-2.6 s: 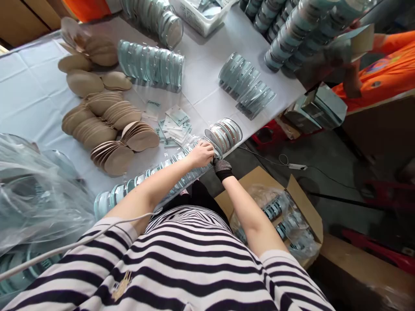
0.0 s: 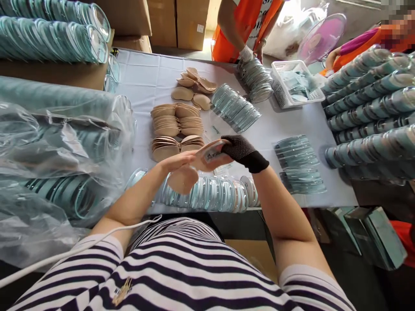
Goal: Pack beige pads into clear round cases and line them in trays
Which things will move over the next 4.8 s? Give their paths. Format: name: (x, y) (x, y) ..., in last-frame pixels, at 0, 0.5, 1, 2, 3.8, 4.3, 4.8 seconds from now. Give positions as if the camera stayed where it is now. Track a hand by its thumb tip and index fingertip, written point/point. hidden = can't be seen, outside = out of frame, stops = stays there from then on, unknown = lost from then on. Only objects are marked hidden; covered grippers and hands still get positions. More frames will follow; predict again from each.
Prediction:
beige bra pad pair: (197, 165) (197, 201) (237, 228) (228, 217) (224, 204) hidden hidden
left hand: (199, 163)/(209, 159) (198, 182)/(207, 188) (224, 209)/(225, 202) (227, 219)/(225, 211) (229, 196)/(234, 191) (227, 198)/(227, 197) (225, 199)/(229, 199)
right hand: (217, 147)/(215, 150) (197, 218)/(205, 198) (239, 238)/(233, 232) (231, 228)/(228, 222) (225, 209)/(222, 208) (222, 209)/(220, 210) (231, 200)/(230, 199)

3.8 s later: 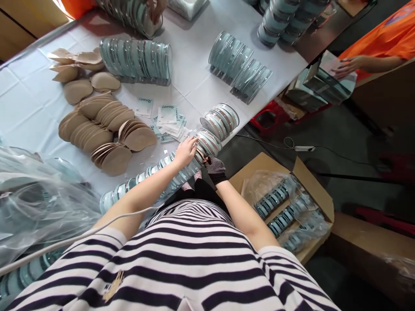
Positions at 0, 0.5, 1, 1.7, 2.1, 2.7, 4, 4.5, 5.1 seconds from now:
beige bra pad pair: (128, 150) (128, 150) (128, 150) (128, 150) (128, 150) (129, 150) (166, 172) (188, 170) (209, 167)
small white sachet: hidden hidden hidden (163, 117) (154, 127) (158, 141) hidden hidden hidden
left hand: (197, 147)/(200, 140) (197, 150)/(197, 150) (193, 153)/(197, 150) (152, 142)/(153, 138) (151, 127)/(158, 130) (143, 132)/(141, 130) (148, 155)/(159, 152) (191, 171)/(193, 166) (202, 170)/(196, 162)
right hand: (205, 159)/(204, 160) (202, 161)/(202, 163) (199, 149)/(199, 149) (170, 111)/(168, 114) (143, 115)/(142, 118) (162, 137)/(161, 138) (170, 189)/(162, 165) unknown

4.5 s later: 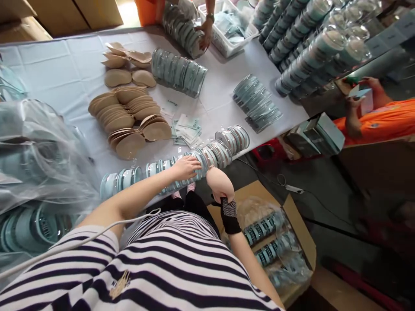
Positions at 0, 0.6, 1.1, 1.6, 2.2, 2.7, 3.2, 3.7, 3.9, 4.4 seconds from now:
beige bra pad pair: (194, 173) (212, 177) (209, 169) hidden hidden hidden hidden hidden hidden hidden
beige bra pad pair: (143, 139) (143, 139) (143, 139) (143, 139) (143, 139) (143, 139) (143, 139) (143, 139) (143, 139) (165, 125)
small white sachet: hidden hidden hidden hidden hidden hidden (184, 120) (173, 140) (173, 139) (169, 129)
bunch of clear round cases: (121, 183) (121, 183) (121, 183) (121, 183) (121, 183) (131, 182) (146, 172) (141, 173) stops
left hand: (198, 174)/(201, 171) (207, 177)/(203, 168) (209, 177)/(206, 168) (211, 170)/(208, 167) (190, 155)/(193, 152) (136, 178)/(126, 173) (149, 159)/(143, 152) (172, 138)/(170, 144) (163, 127)/(165, 132) (162, 118)/(166, 119)

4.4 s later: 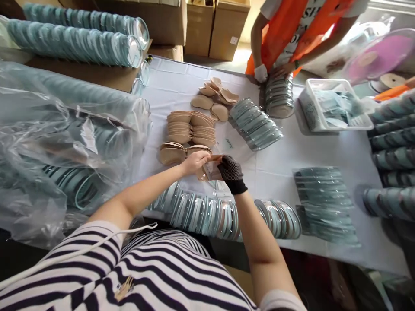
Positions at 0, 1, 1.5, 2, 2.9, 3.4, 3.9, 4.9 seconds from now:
beige bra pad pair: (209, 164) (175, 234) (208, 260) (207, 230) (206, 223) hidden hidden hidden
left hand: (211, 161)/(214, 161) (180, 211)/(186, 228) (202, 229)/(208, 224) (198, 236)/(200, 226) (201, 237)/(199, 229) (204, 234)/(205, 228) (209, 214)/(213, 209) (217, 186)/(213, 186)
right hand: (218, 164)/(216, 161) (167, 251)/(184, 234) (205, 281)/(205, 266) (204, 238)/(207, 231) (204, 229)/(204, 225) (201, 229)/(201, 229) (214, 195)/(216, 185) (219, 179)/(215, 176)

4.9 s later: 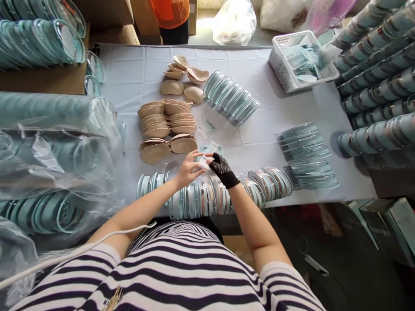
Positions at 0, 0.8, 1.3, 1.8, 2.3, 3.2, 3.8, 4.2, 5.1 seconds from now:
beige bra pad pair: (169, 149) (170, 150) (180, 152) (180, 162) (155, 235) (178, 232) (211, 223) (208, 221) (208, 233)
small white sachet: (203, 162) (196, 171) (186, 160) (188, 162) hidden hidden (189, 220) (188, 218) (198, 215)
left hand: (205, 169)/(202, 171) (183, 150)/(184, 141) (187, 147)/(188, 149) (178, 178)/(187, 161) (170, 200)/(181, 200) (186, 213)/(191, 219) (190, 210)/(195, 202) (194, 218)/(189, 215) (198, 218)/(203, 208)
right hand: (206, 162)/(202, 160) (202, 165)/(203, 166) (195, 156)/(193, 156) (191, 152)/(192, 152) (145, 258)/(160, 226) (175, 246)/(183, 223) (210, 235)/(209, 224) (209, 238)/(211, 220) (207, 241)/(207, 231)

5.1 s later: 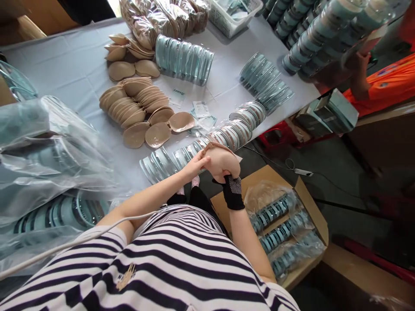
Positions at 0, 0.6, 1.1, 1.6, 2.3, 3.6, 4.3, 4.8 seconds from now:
beige bra pad pair: (222, 161) (217, 171) (214, 177) (206, 169) (204, 164) hidden hidden hidden
left hand: (209, 156)/(209, 150) (200, 168)/(199, 165) (201, 171)/(195, 167) (202, 177)/(199, 168) (201, 172)/(204, 169) (206, 161)/(205, 158) (193, 112)/(191, 104) (185, 113)/(180, 114)

